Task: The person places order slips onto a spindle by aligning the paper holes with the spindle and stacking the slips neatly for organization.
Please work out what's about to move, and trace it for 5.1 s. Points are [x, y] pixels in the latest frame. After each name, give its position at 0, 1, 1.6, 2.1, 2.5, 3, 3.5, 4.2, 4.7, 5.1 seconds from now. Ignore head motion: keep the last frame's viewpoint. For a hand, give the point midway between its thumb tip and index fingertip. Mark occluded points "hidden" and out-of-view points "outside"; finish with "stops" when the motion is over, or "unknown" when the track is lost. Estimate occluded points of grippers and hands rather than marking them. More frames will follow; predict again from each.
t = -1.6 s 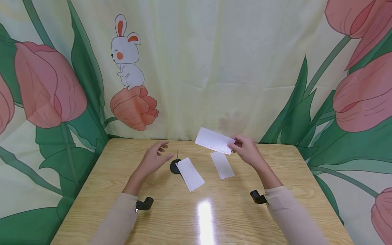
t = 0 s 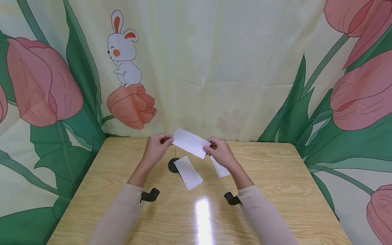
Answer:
white lined order slip: [191, 144] [192, 152] [192, 153] [192, 152] [192, 153] [192, 155] [192, 159] [189, 165] [189, 170] [189, 172]
left hand: [175, 139] [178, 144] [178, 146] [177, 146] [178, 145] [177, 148] [178, 150] [179, 154] [179, 159] [179, 160]
right hand: [205, 147] [204, 160] [204, 160] [204, 160] [203, 162] [202, 164] [202, 167] [200, 172] [199, 174] [200, 176]

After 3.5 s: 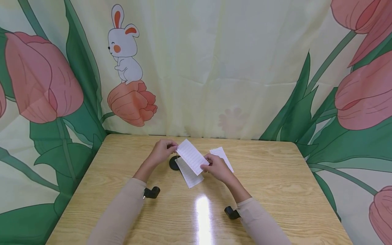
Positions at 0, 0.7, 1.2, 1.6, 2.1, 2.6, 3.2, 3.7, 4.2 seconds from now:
white lined order slip: [193, 157] [190, 164] [190, 168] [189, 170] stops
left hand: [179, 149] [180, 153] [180, 157] [180, 159] [180, 159] [179, 159] [178, 158] [177, 157] [177, 161]
right hand: [203, 166] [201, 171] [200, 173] [200, 175] [200, 175] [201, 175] [208, 167] [230, 162] [232, 169]

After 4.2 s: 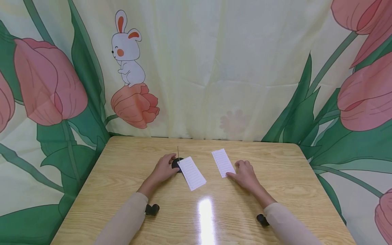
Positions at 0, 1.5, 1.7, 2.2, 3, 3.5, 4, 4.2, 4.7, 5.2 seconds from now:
white lined order slip: [224, 163] [223, 163] [224, 161] [226, 162] [228, 150] [227, 140] [225, 135] [222, 133] [213, 130] [207, 133]
left hand: [179, 162] [180, 165] [180, 165] [180, 165] [180, 165] [180, 163] [174, 147] [173, 142] [181, 129] [189, 129]
right hand: [234, 170] [236, 170] [236, 169] [239, 166] [243, 155] [242, 145] [241, 140] [239, 137] [229, 134] [223, 137]

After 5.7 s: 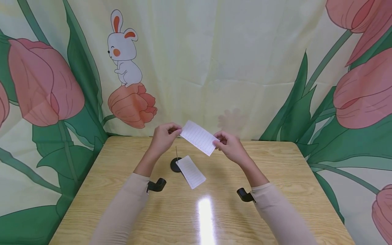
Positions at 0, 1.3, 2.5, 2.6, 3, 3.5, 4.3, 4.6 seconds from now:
white lined order slip: [200, 138] [191, 151] [192, 153] [191, 153] [191, 155] [191, 161] [190, 169] [191, 171]
left hand: [184, 131] [179, 142] [179, 144] [179, 144] [179, 145] [180, 149] [181, 157] [180, 160]
right hand: [215, 142] [204, 159] [204, 161] [204, 162] [204, 163] [201, 167] [200, 172] [200, 173]

